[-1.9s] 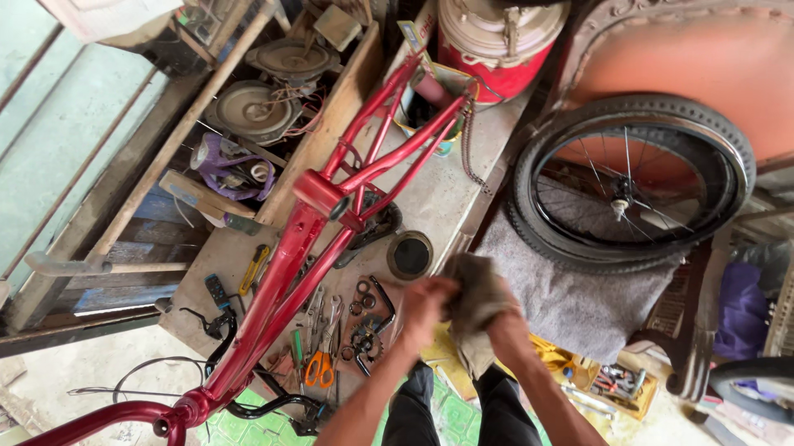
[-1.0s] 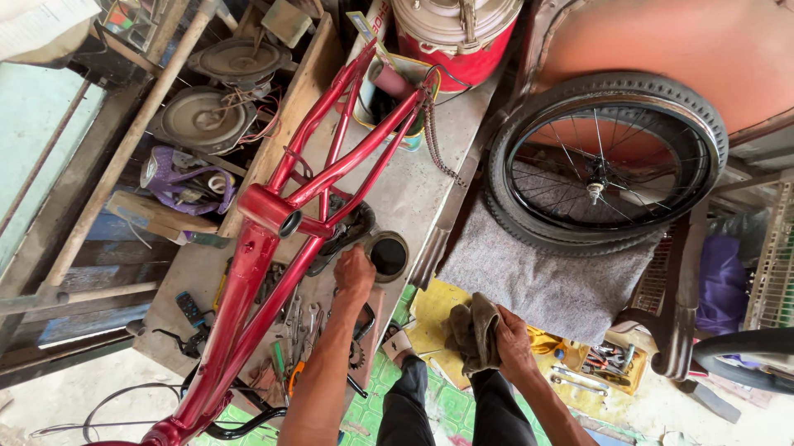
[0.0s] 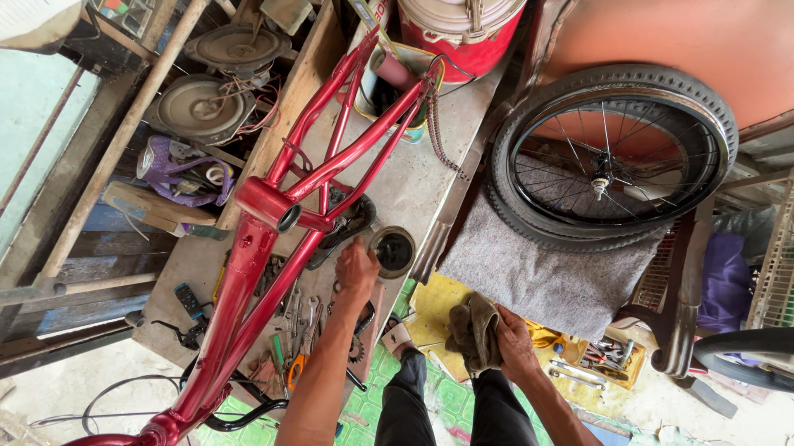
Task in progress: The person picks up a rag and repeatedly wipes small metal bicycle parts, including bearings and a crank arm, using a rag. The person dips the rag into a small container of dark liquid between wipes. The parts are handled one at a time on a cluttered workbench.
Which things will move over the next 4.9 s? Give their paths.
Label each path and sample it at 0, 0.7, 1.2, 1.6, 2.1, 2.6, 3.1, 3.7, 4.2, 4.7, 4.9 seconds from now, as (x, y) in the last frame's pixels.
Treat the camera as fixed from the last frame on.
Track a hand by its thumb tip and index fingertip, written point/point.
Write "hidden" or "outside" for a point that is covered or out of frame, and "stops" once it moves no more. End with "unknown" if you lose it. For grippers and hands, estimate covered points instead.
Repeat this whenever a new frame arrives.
dirty olive-brown rag: (475, 332) (481, 338) (477, 335) (473, 327) (453, 304) (465, 323) (478, 340) (482, 334) (479, 334) stops
left hand: (370, 249)/(362, 242) (391, 254)/(390, 258) (391, 256)/(390, 252) (393, 250)/(392, 246) (453, 332)/(450, 335) (432, 312)/(429, 300) (391, 257)/(395, 247) (387, 260)/(390, 257) (390, 261)/(389, 261) (386, 256)/(381, 253) (387, 262)/(378, 257)
right hand: (491, 311)/(475, 310) (497, 317)/(482, 316) (491, 315)/(477, 314) (494, 306)/(478, 306) (473, 293)/(455, 291) (494, 292)/(472, 298) (509, 308)/(484, 314) (512, 302)/(487, 310) (508, 303)/(486, 310) (504, 303)/(482, 310) (502, 302)/(479, 309)

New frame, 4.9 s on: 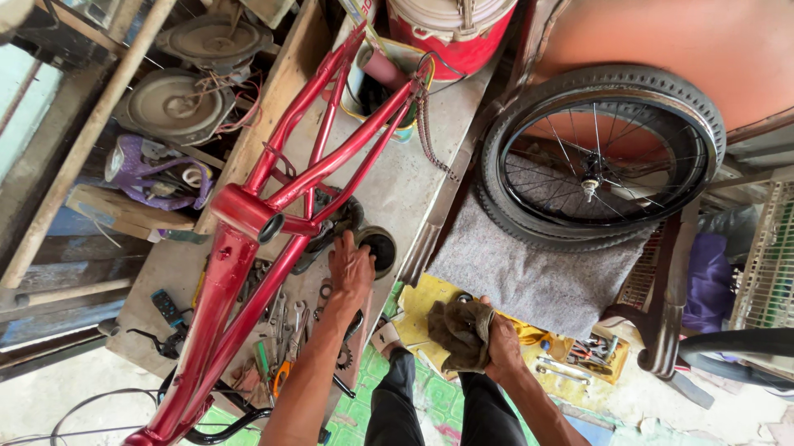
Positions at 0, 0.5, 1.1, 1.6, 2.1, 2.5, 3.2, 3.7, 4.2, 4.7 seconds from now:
dirty olive-brown rag: (460, 332) (465, 336) (467, 338) (470, 340) (474, 345) (478, 347) (481, 392) outside outside outside
small round tin can: (375, 251) (375, 251) (375, 251) (375, 251) (377, 253) (386, 256) (453, 332) outside outside outside
left hand: (373, 260)/(364, 255) (368, 264)/(362, 264) (388, 260)/(372, 247) (383, 251)/(371, 248) (369, 264)/(369, 249) (366, 261)/(364, 247) (415, 305)/(419, 294) (510, 404)/(514, 392) outside outside
right hand: (489, 301)/(466, 307) (492, 304)/(469, 312) (496, 306)/(474, 316) (498, 308)/(476, 317) (502, 313)/(480, 320) (506, 316)/(484, 322) (527, 378)/(498, 379) outside outside outside

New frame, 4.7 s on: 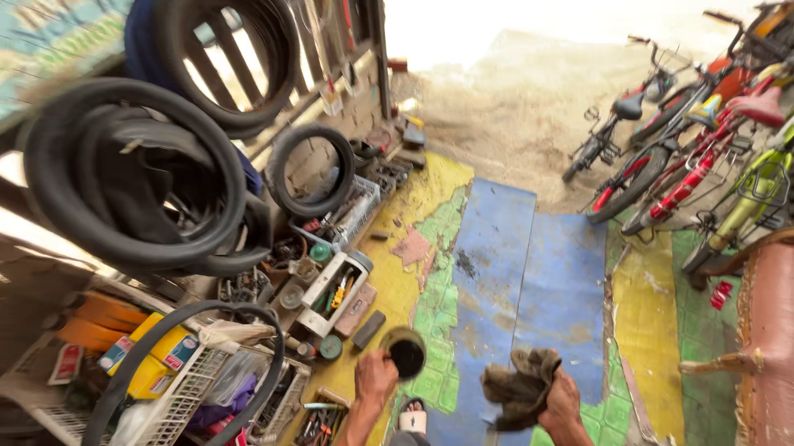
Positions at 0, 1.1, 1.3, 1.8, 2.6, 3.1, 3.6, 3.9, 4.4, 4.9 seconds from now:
dirty olive-brown rag: (520, 387) (498, 213) (494, 204) (475, 195) (457, 232) (454, 223) (462, 210) (445, 186) (432, 169) (408, 302)
small round tin can: (402, 353) (420, 218) (418, 206) (411, 201) (400, 221) (396, 208) (393, 206) (393, 206) (393, 206) hidden
left hand: (387, 360)/(386, 354) (409, 225)/(407, 224) (409, 213)/(407, 212) (403, 211)/(401, 210) (398, 229)/(396, 229) (397, 213)/(393, 217) (425, 211)/(430, 217) (433, 187)/(437, 191) (438, 167)/(435, 167) (429, 291)/(420, 293)
right hand: (556, 360)/(534, 357) (517, 187)/(502, 195) (514, 181)/(500, 188) (491, 179)/(477, 187) (459, 217)/(454, 228) (456, 212)/(454, 222) (442, 200)/(442, 208) (435, 173)/(435, 180) (422, 140)/(424, 152) (369, 282)/(380, 292)

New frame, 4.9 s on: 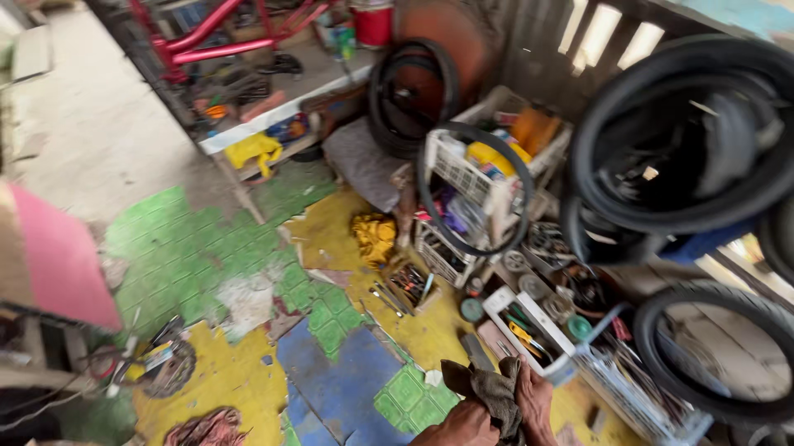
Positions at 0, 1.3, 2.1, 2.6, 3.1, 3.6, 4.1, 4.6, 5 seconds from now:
dirty olive-brown rag: (489, 391) (301, 255) (244, 173) (252, 121) (262, 90) (265, 77) (276, 81) (285, 67) (288, 69)
left hand: (494, 425)/(495, 413) (312, 275)/(313, 269) (257, 183)/(263, 180) (247, 129)/(253, 119) (250, 87)/(252, 78) (256, 76)/(275, 81) (273, 81)/(267, 92) (276, 59)/(293, 73) (290, 72)/(293, 78)
right hand: (523, 353)/(510, 365) (293, 231)/(302, 240) (241, 144)/(248, 155) (259, 113)/(264, 129) (276, 94)/(275, 112) (280, 61)/(282, 76) (284, 84)/(291, 98) (296, 65)/(295, 81) (295, 73)/(299, 85)

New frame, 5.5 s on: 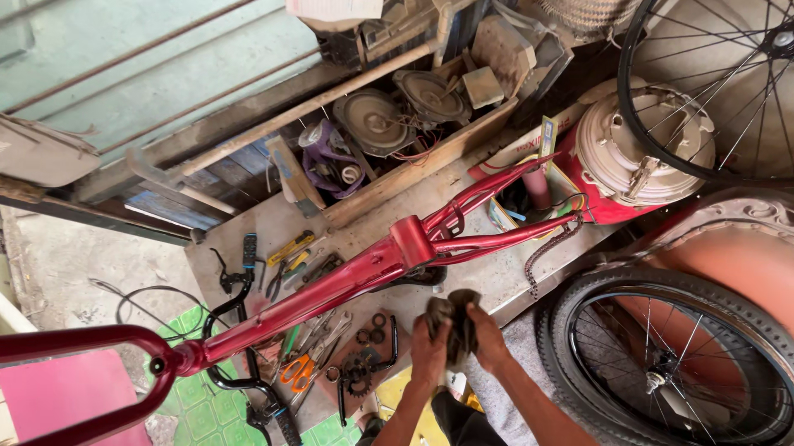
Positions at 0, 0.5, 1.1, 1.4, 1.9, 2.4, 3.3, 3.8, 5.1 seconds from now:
dirty olive-brown rag: (453, 325) (453, 309) (448, 306) (442, 306) (440, 311) (454, 304) stops
small metal bearing ring: hidden hidden hidden (455, 307) (465, 303) (433, 309) stops
left hand: (447, 319)/(437, 315) (423, 313)/(418, 316) (423, 313)/(418, 314) (415, 316)/(417, 312) (408, 322)/(405, 310) (427, 308)/(427, 314) (431, 309)/(430, 316) (430, 310)/(429, 314) (428, 310)/(430, 306)
right hand: (470, 305)/(457, 303) (479, 297)/(485, 289) (451, 312)/(452, 299) (452, 311)/(454, 299) (448, 302)/(452, 298) (441, 313)/(437, 307) (442, 311)/(441, 308) (440, 309)/(440, 308) (443, 316)/(442, 309)

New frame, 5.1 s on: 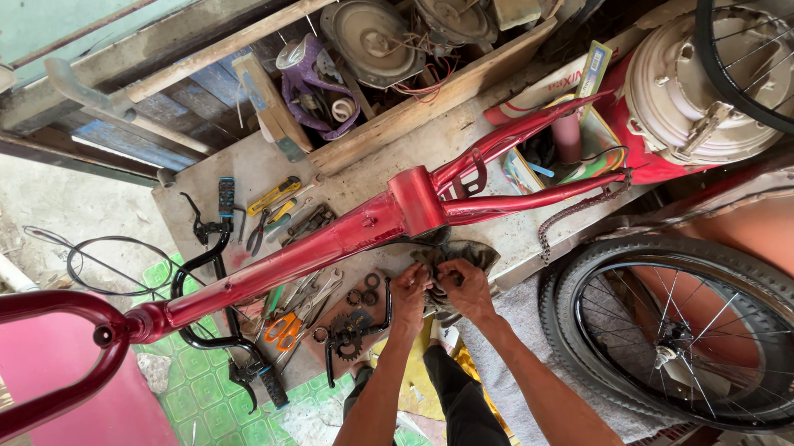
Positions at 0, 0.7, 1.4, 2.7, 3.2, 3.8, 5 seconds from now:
small metal bearing ring: (434, 273) (438, 271) (438, 277) (440, 276) (444, 272) (493, 236) (492, 237)
left hand: (426, 269)/(429, 264) (429, 271)/(428, 267) (430, 272)/(427, 267) (439, 278)/(438, 277) (430, 269)/(433, 280) (420, 281)/(410, 276) (423, 282)/(426, 274)
right hand: (443, 277)/(442, 269) (442, 271)/(442, 270) (447, 281)/(448, 261) (446, 286)/(444, 254) (452, 280)/(455, 252) (486, 246)/(492, 232) (446, 279)/(444, 274)

